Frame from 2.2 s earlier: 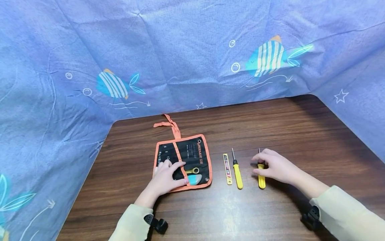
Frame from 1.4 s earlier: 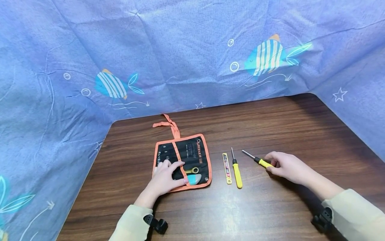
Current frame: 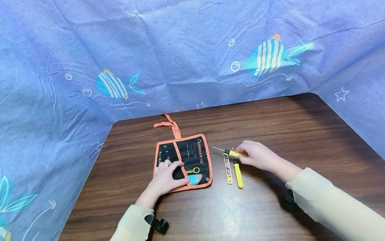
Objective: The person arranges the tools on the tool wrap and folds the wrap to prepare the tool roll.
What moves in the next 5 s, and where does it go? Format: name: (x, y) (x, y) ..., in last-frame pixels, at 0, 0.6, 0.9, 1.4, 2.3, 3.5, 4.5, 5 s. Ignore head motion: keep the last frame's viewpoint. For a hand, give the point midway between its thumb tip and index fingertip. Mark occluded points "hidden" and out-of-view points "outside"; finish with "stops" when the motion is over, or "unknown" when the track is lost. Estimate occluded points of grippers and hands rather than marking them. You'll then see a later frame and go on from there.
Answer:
yellow-handled screwdriver: (233, 154) (219, 156) (211, 160) (200, 161) (189, 162) (186, 161) stops
right hand: (239, 158) (223, 158) (214, 161) (202, 162) (190, 163) (194, 162) (188, 164) (188, 163)

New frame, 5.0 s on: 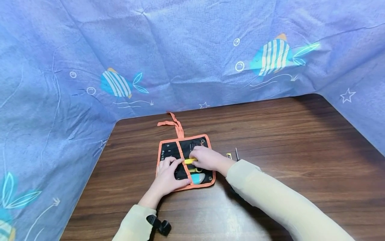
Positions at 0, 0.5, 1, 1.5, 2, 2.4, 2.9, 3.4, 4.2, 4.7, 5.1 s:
yellow-handled screwdriver: (237, 154) (237, 154) (237, 154) (237, 154) (237, 154) (237, 154) (237, 154) (237, 154) (242, 172) (241, 170) (249, 168)
left hand: (188, 171) (187, 171) (187, 171) (188, 171) (188, 171) (188, 171) (184, 166) (184, 164) (187, 163) stops
right hand: (191, 163) (195, 163) (192, 164) (192, 164) (191, 164) (192, 164) (197, 161) (218, 156) (240, 165) (240, 169) (250, 167)

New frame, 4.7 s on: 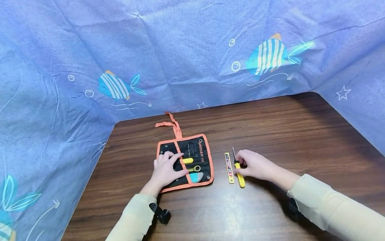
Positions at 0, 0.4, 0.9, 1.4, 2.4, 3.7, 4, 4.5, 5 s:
yellow-handled screwdriver: (238, 169) (246, 166) (251, 161) (248, 157) (221, 148) (197, 152) (192, 154) (194, 153) (191, 153)
right hand: (238, 168) (247, 166) (254, 165) (252, 161) (224, 151) (198, 154) (194, 156) (206, 153) (202, 153)

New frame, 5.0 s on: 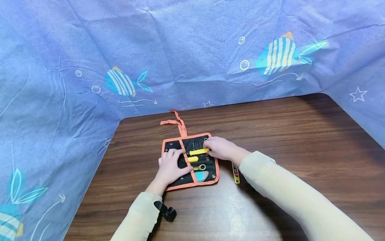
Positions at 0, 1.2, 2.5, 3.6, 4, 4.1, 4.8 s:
right hand: (208, 153) (200, 153) (196, 155) (195, 156) (196, 156) (196, 156) (205, 151)

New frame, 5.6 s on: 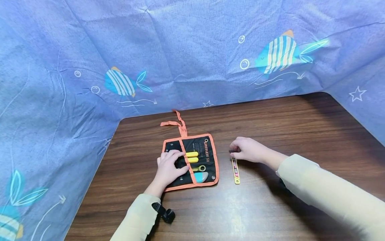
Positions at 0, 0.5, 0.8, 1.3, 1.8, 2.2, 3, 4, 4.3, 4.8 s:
flat yellow blade case: (235, 169) (235, 168) (239, 165) (239, 161) (239, 159) (240, 158) (227, 149) (200, 146) (195, 146) (192, 147)
right hand: (232, 154) (236, 161) (238, 159) (237, 160) (239, 161) (243, 162) (231, 152) (202, 147) (198, 148) (194, 149)

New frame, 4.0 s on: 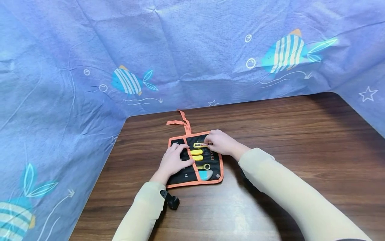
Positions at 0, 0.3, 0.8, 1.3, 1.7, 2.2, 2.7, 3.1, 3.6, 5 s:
flat yellow blade case: (205, 145) (200, 145) (197, 146) (199, 146) (198, 145) (195, 147) (196, 146) (196, 146) (194, 146) (192, 147)
right hand: (207, 146) (202, 147) (199, 148) (207, 147) (209, 146) (199, 148) (206, 147) (204, 148) (198, 147) (195, 149)

